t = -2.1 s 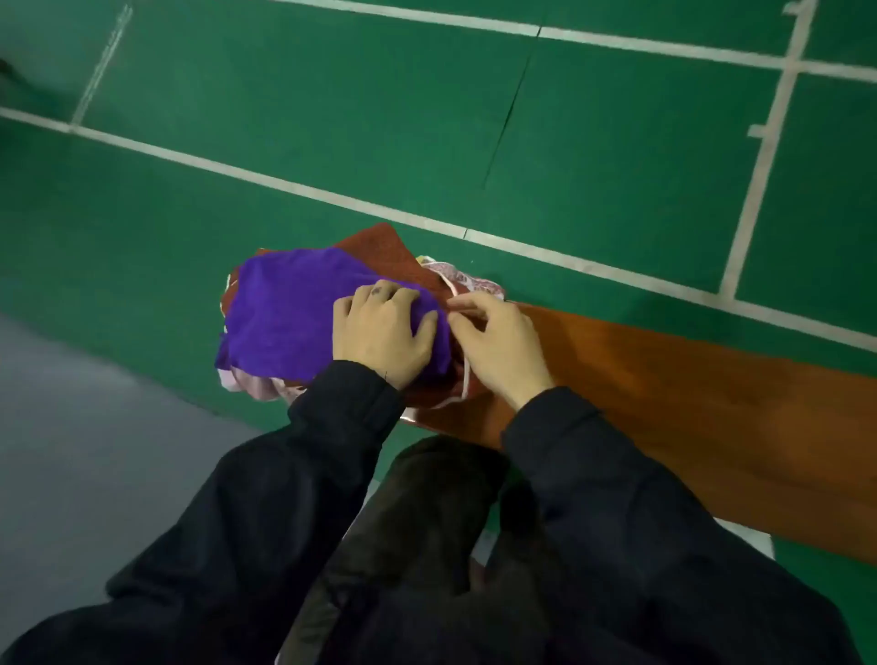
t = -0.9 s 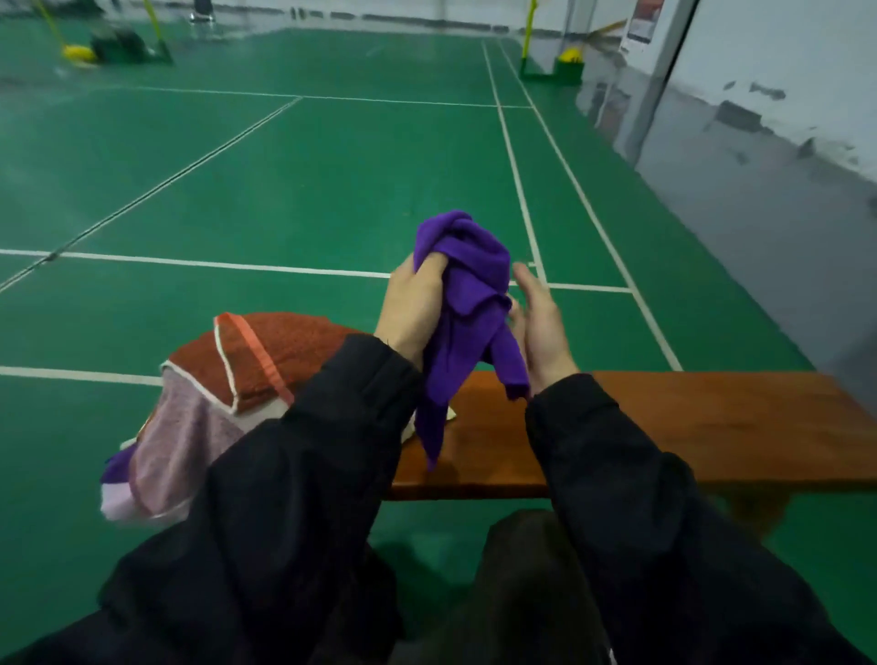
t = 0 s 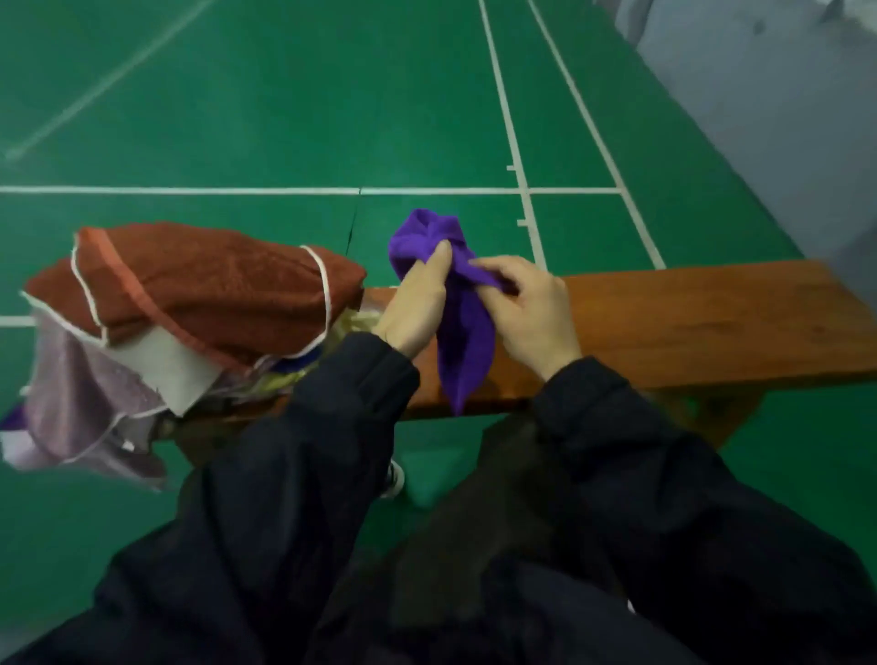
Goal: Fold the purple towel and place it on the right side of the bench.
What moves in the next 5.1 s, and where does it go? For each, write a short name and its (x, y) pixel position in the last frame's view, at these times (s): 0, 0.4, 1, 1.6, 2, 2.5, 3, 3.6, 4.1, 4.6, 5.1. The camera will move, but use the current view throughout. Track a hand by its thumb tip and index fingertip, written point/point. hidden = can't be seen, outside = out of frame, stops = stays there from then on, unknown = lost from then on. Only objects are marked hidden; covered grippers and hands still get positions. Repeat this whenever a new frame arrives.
purple towel: (455, 295) (480, 292) (490, 257) (514, 180) (487, 357) (499, 374) (495, 365) (494, 355) (491, 344) (506, 339) (519, 343)
left hand: (444, 246)/(473, 264) (451, 276)/(413, 212) (464, 240)/(464, 234) (412, 153)/(394, 148) (422, 420)/(428, 414) (419, 339)/(415, 339) (413, 314)/(410, 325) (460, 368)/(450, 340) (437, 432)/(428, 376) (491, 382)/(477, 387) (473, 360)/(474, 361)
right hand: (475, 279)/(470, 260) (505, 191)/(496, 188) (582, 147)/(570, 147) (658, 111)/(648, 91) (610, 380)/(592, 375) (581, 315)/(577, 323) (573, 303)/(574, 314) (520, 332)/(526, 305) (472, 390)/(464, 382) (492, 420)/(482, 366) (543, 359)/(539, 366)

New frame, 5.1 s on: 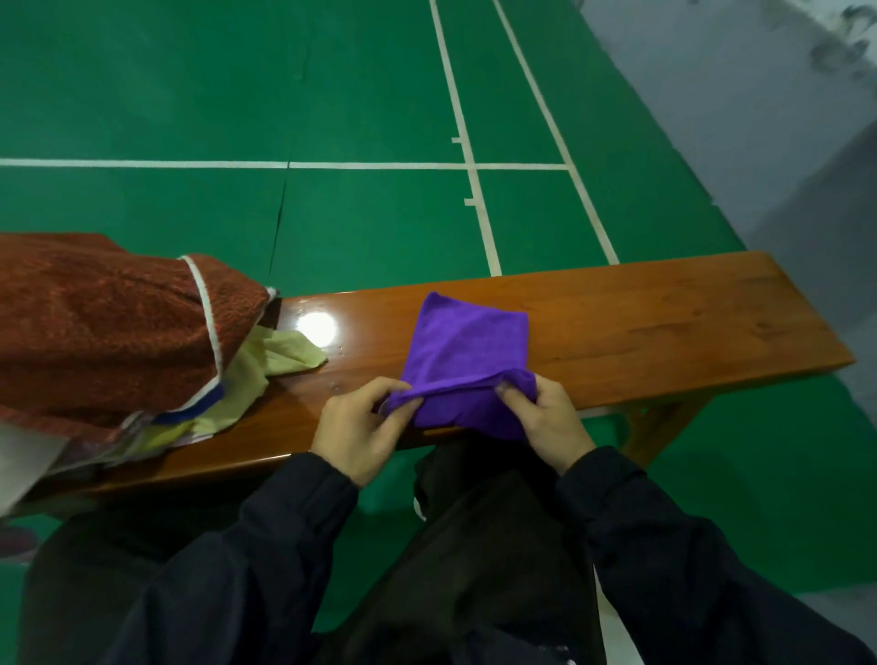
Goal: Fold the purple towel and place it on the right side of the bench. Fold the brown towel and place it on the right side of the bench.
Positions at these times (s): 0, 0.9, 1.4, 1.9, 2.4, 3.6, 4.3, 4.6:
purple towel: (466, 363) (479, 341) (507, 331) (650, 305) (641, 336) stops
brown towel with white trim: (110, 329) (110, 329) (110, 329) (110, 329) (110, 329) (41, 332) (291, 268) (296, 312)
left hand: (411, 396)/(413, 395) (436, 318)/(423, 302) (496, 370)/(480, 329) (624, 377)/(613, 337) (522, 321)/(516, 318) (138, 348)/(152, 336) (192, 353)/(138, 302) (172, 331)/(164, 277)
right hand: (493, 384)/(489, 393) (515, 323)/(522, 340) (508, 365)/(499, 343) (626, 341)/(625, 317) (555, 340)/(548, 338) (215, 309)/(209, 301) (444, 150)/(446, 132) (388, 214)/(377, 185)

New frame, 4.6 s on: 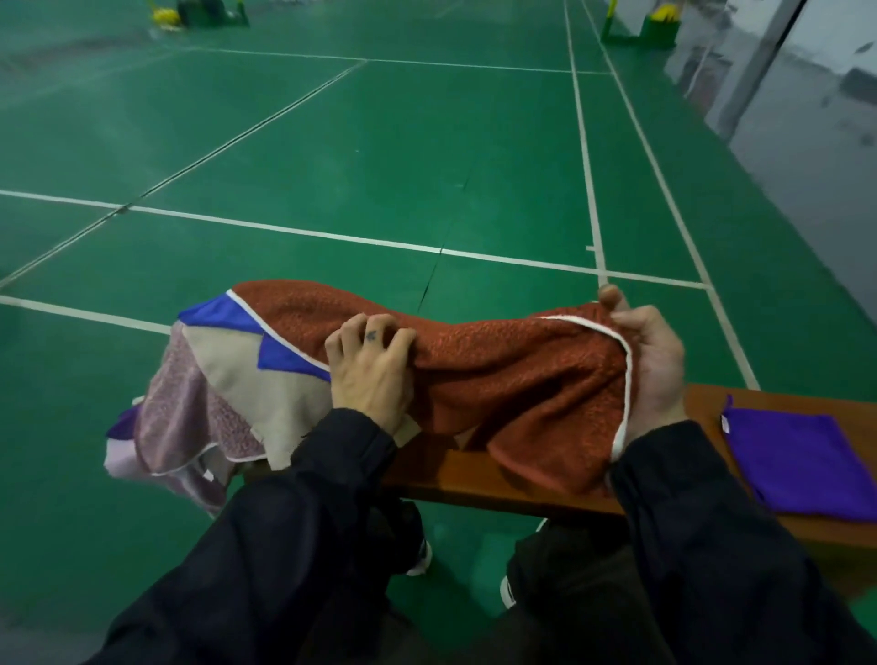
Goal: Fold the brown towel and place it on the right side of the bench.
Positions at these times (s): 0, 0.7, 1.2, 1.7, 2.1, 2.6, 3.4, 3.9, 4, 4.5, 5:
brown towel with white trim: (473, 370) (530, 417) (538, 441) (527, 424) (489, 434) (507, 394) (621, 337) (627, 376) (626, 378) (618, 363) (610, 358)
left hand: (399, 365)/(405, 328) (532, 342)/(497, 324) (546, 358)/(566, 380) (497, 339)/(491, 347) (495, 356)/(500, 325) (469, 314)/(506, 318) (484, 255)/(498, 259) (482, 293)/(501, 296) (480, 281)/(480, 302) (495, 252)/(500, 254) (505, 330)/(495, 246)
right hand: (599, 316)/(597, 297) (561, 389)/(542, 371) (584, 397)/(570, 403) (639, 366)/(607, 374) (635, 386)/(616, 395) (570, 403)/(554, 402) (822, 257)/(813, 261) (862, 311)/(865, 310) (862, 314)/(869, 319) (838, 303)/(853, 303) (772, 354)/(814, 288)

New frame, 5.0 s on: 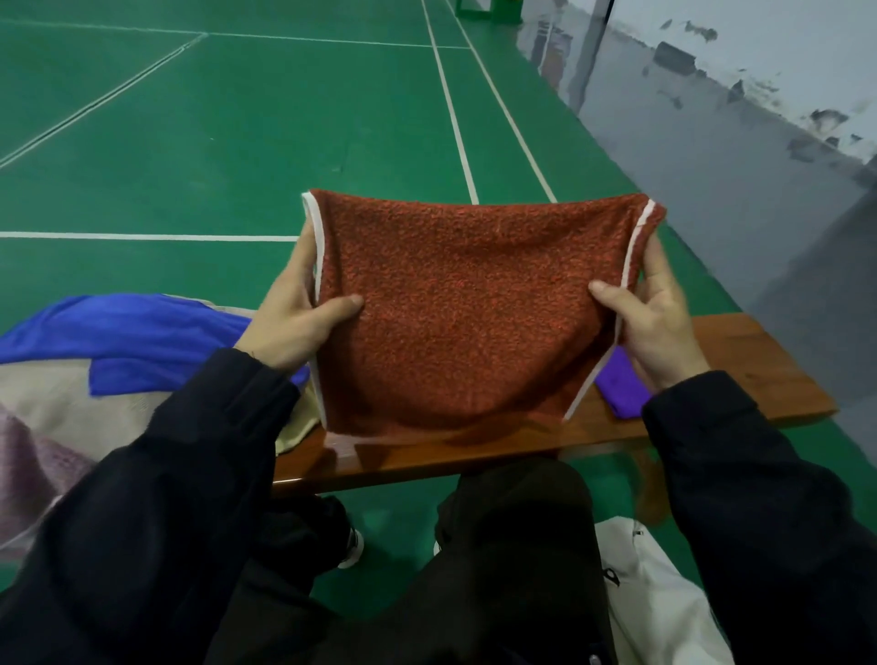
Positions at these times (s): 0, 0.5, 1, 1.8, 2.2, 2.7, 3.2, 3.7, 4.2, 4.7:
brown towel with white trim: (469, 315) (465, 415) (460, 401) (463, 398) (464, 397) (473, 404) (470, 407) (475, 411) (484, 294) (467, 424)
left hand: (362, 305)/(341, 223) (409, 399)/(403, 365) (427, 409)/(411, 375) (377, 469)/(390, 447) (382, 441)/(392, 432) (404, 489)/(400, 482) (390, 398)/(366, 407) (379, 381)/(383, 337) (361, 305)/(370, 288) (388, 416)/(377, 397)
right hand: (587, 287)/(602, 226) (521, 378)/(529, 349) (495, 389)/(494, 361) (542, 455)/(530, 432) (569, 431)/(560, 424) (573, 460)/(575, 468) (547, 382)/(566, 386) (560, 377)/(569, 327) (611, 304)/(611, 278) (547, 399)/(567, 385)

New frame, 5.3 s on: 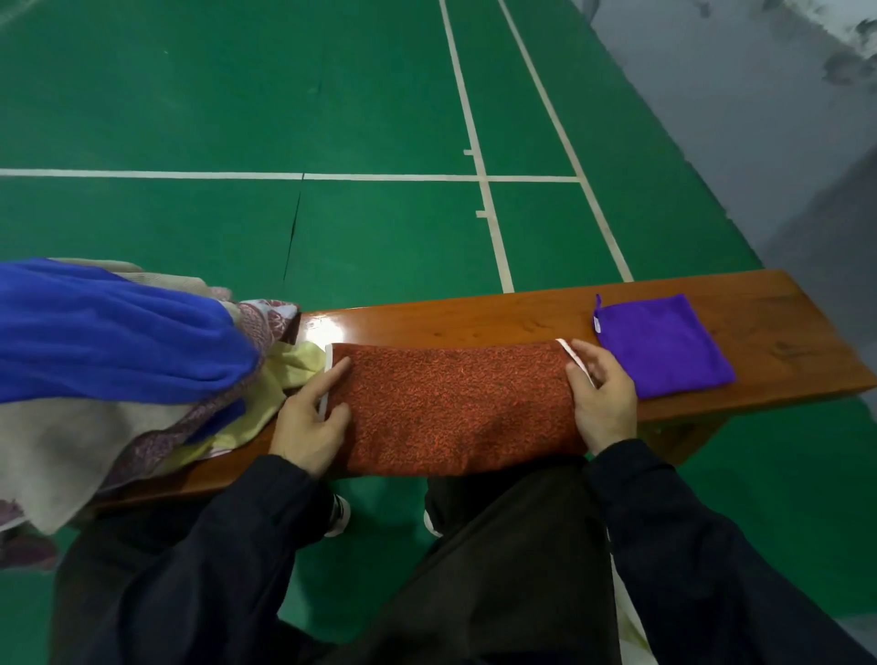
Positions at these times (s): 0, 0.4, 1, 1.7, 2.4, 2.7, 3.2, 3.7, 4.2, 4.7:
brown towel with white trim: (455, 409) (459, 410) (447, 379) (486, 384) (464, 396) (452, 381) (448, 380) (449, 387) (573, 348) (639, 345)
left hand: (343, 406)/(349, 359) (387, 420)/(382, 376) (357, 469)/(375, 426) (392, 479)/(416, 447) (425, 358)/(418, 373) (412, 331)/(405, 350) (450, 397)/(435, 356) (415, 393)/(385, 388) (551, 346)/(516, 302) (641, 367)/(634, 327)
right hand: (567, 364)/(568, 342) (534, 373)/(540, 335) (480, 351)/(468, 321) (483, 445)/(472, 439) (501, 364)/(500, 370) (485, 332)/(493, 355) (464, 374)/(467, 342) (483, 380)/(498, 391) (628, 339)/(658, 317) (694, 338)/(696, 317)

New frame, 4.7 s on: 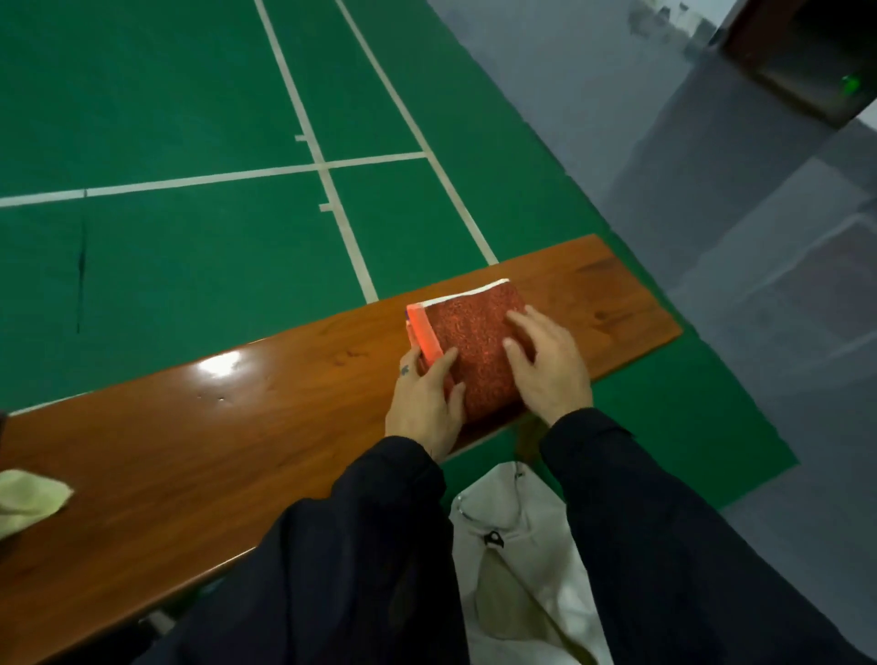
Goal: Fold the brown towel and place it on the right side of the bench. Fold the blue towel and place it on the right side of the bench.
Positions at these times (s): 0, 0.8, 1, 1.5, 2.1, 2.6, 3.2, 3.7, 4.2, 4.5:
blue towel: outside outside outside outside outside outside outside outside (20, 519) outside
left hand: (461, 383)/(449, 338) (400, 401)/(401, 378) (290, 420)/(300, 406) outside outside outside outside outside outside outside
right hand: (509, 338)/(511, 312) (435, 387)/(432, 381) (335, 407)/(337, 409) outside outside outside (5, 518)/(24, 478) (278, 374)/(252, 363) (251, 351)/(245, 366) (295, 229)/(287, 241)

